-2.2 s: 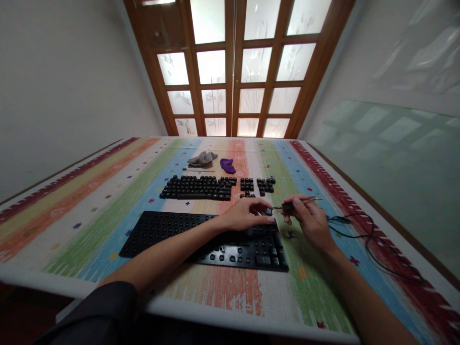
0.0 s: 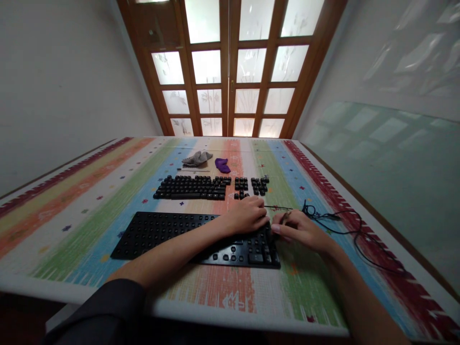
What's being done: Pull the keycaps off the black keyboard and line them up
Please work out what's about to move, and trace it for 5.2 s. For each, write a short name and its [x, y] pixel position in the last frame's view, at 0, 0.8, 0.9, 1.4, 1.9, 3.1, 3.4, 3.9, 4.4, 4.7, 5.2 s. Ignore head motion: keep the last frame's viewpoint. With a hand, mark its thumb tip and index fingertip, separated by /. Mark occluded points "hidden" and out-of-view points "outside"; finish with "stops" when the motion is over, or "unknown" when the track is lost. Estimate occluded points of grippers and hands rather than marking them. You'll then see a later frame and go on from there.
wire keycap puller: [284, 218] [276, 223] [273, 220] [283, 207] [284, 204] [293, 200] [291, 205] [293, 214] [299, 237] [297, 244] [272, 226]
left hand: [268, 221]/[261, 221] [268, 221]/[261, 220] [267, 220]/[260, 221] [264, 205]/[269, 206] [269, 213]/[266, 206] [269, 195]/[267, 195] [267, 195]/[267, 193] [263, 236]/[273, 232] [262, 249]/[268, 247] [265, 269]/[268, 253] [267, 266]/[265, 252]
right hand: [271, 227]/[281, 242] [266, 236]/[270, 246] [263, 229]/[265, 238] [285, 199]/[278, 205] [287, 196]/[281, 202] [294, 191]/[289, 199] [280, 204]/[280, 217] [277, 217]/[285, 231] [284, 241]/[286, 253] [282, 244]/[282, 255] [262, 231]/[266, 245]

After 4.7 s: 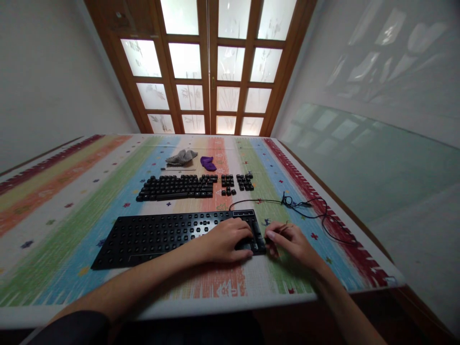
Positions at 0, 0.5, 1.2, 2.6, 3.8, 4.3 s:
wire keycap puller: [279, 230] [258, 217] [272, 203] [281, 204] [277, 202] [264, 192]
black keycap: hidden hidden [252, 218] [251, 195] hidden hidden
left hand: [253, 256]/[255, 242] [254, 253]/[252, 241] [259, 226]/[252, 216] [252, 196]/[252, 196] [275, 210]/[275, 208] [257, 193]/[257, 195]
right hand: [267, 232]/[267, 241] [249, 223]/[253, 235] [266, 203]/[262, 215] [284, 197]/[278, 203] [280, 199]/[273, 201] [280, 197]/[274, 195]

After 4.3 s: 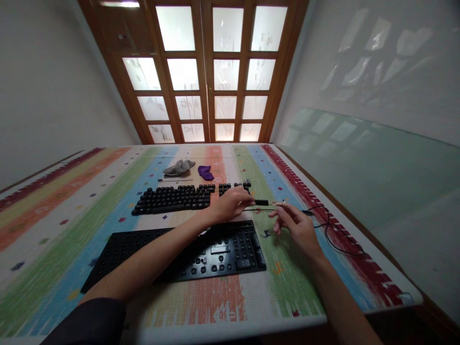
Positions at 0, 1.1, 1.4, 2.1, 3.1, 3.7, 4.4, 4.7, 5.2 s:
wire keycap puller: [262, 202] [222, 172] stops
long black keycap: hidden hidden hidden [255, 223] [253, 191] [252, 190] stops
left hand: [254, 204]/[255, 206] [219, 176]/[223, 174] [241, 222]/[244, 222] [244, 242]/[250, 243] [246, 248]/[251, 250] [246, 248]/[250, 251] [245, 275]/[239, 264] [248, 270]/[240, 265] [247, 268]/[242, 266]
right hand: [277, 208]/[272, 205] [250, 237]/[256, 242] [251, 236]/[256, 244] [254, 218]/[258, 227] [251, 193]/[252, 189] [251, 193]/[253, 188] [248, 237]/[264, 245] [255, 252]/[264, 256] [256, 252]/[259, 258]

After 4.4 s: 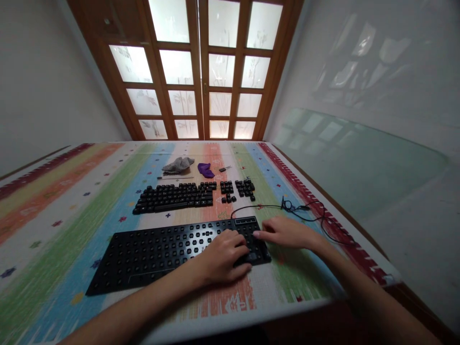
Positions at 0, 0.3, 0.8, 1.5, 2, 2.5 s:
right hand: [254, 231]/[268, 239] [259, 245]/[267, 249] [260, 246]/[263, 251] [259, 248]/[267, 254] [259, 249]/[266, 257] [258, 248]/[265, 258]

